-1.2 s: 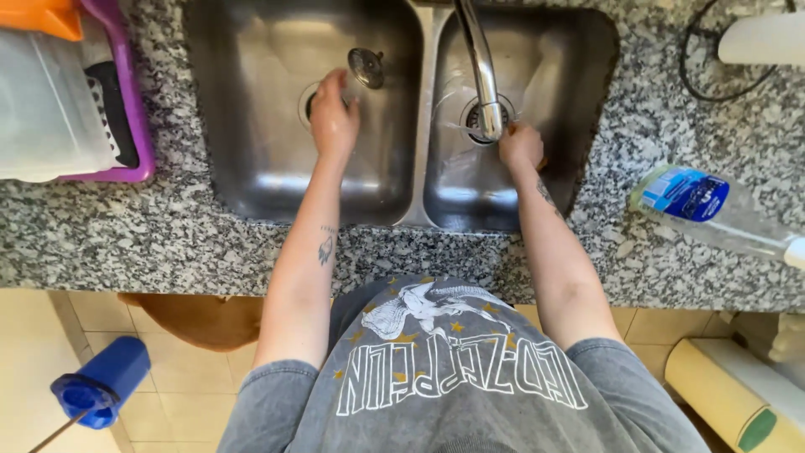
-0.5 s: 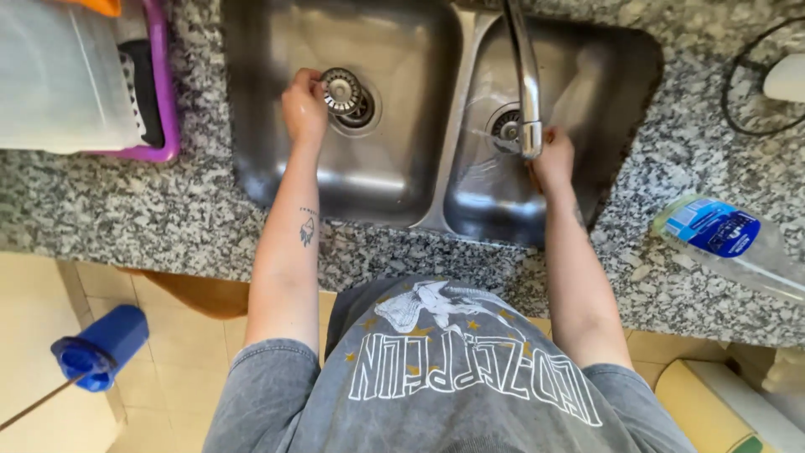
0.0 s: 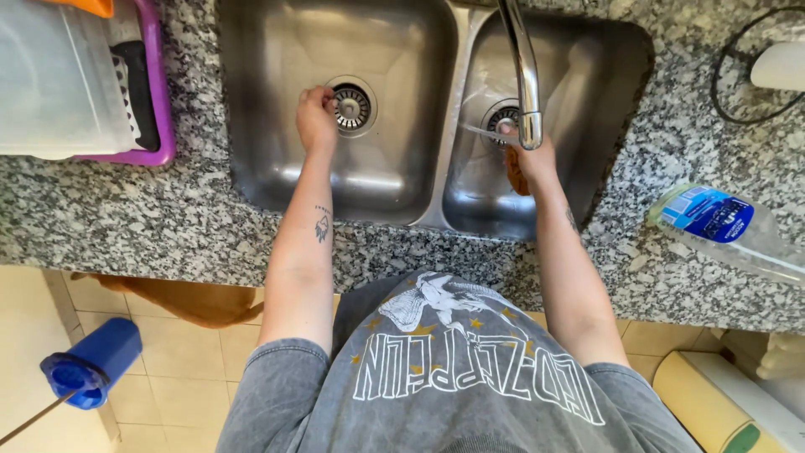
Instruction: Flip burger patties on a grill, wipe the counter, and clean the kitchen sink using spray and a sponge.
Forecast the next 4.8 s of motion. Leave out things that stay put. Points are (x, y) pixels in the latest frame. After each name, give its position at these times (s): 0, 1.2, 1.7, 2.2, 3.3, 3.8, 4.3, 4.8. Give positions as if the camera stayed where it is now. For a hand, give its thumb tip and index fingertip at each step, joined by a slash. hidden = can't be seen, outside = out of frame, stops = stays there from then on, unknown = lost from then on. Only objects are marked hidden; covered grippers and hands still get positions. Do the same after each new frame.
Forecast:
round metal sink strainer: (506, 122) (478, 145) (487, 146) (488, 146) (486, 153) (487, 143) (524, 126) (509, 126)
orange-brown cleaning cloth: (516, 171) (541, 154) (527, 154) hidden (484, 194) (507, 187) (533, 200) (533, 200)
left hand: (334, 102)/(331, 96) (491, 134)/(492, 125) (499, 142)/(490, 141) (494, 138)/(494, 132) (486, 138)/(495, 127) (479, 143)/(487, 120) (486, 143)/(484, 111) (465, 144)/(468, 126)
right hand: (499, 131)/(507, 135) (508, 147)/(520, 136) (505, 151)/(510, 139) (540, 113)/(558, 111) (503, 201)/(483, 178) (512, 188)/(510, 176) (543, 126)/(545, 123) (519, 127)/(524, 124)

